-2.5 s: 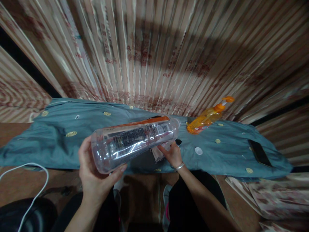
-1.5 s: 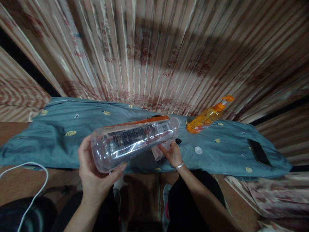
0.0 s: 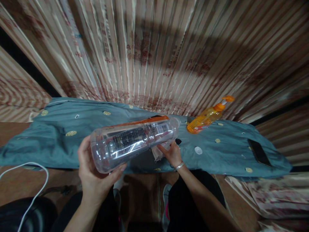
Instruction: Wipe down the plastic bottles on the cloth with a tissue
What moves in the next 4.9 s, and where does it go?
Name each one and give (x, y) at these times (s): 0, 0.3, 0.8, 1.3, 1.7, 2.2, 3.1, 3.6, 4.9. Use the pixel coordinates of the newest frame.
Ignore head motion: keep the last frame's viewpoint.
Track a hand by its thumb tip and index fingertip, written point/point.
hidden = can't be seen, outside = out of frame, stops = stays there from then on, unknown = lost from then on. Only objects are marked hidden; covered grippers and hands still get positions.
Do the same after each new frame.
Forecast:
left hand: (126, 162)/(95, 136) (125, 163)/(94, 136) (128, 157)/(96, 135) (126, 157)/(93, 135) (126, 163)/(96, 135) (126, 163)/(96, 135) (127, 163)/(96, 135) (127, 162)/(95, 136) (129, 156)/(97, 135)
right hand: (156, 144)/(163, 141) (157, 144)/(163, 141) (157, 144)/(163, 141) (156, 144)/(164, 142) (156, 144)/(163, 141) (156, 143)/(163, 140) (157, 145)/(163, 141) (156, 144)/(163, 141) (170, 151)/(169, 142)

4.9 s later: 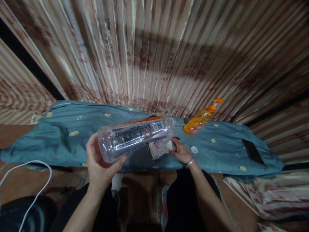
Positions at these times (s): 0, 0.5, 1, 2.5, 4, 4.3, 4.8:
clear plastic bottle with orange and black label: (136, 137) (136, 136) (136, 137) (132, 138) (131, 140) stops
left hand: (128, 152)/(99, 134) (130, 152)/(100, 133) (129, 153)/(100, 134) (123, 151)/(96, 135) (119, 151)/(94, 135) stops
right hand: (167, 151)/(167, 142) (168, 147)/(172, 150) (173, 143)/(175, 145) (153, 141)/(157, 137) stops

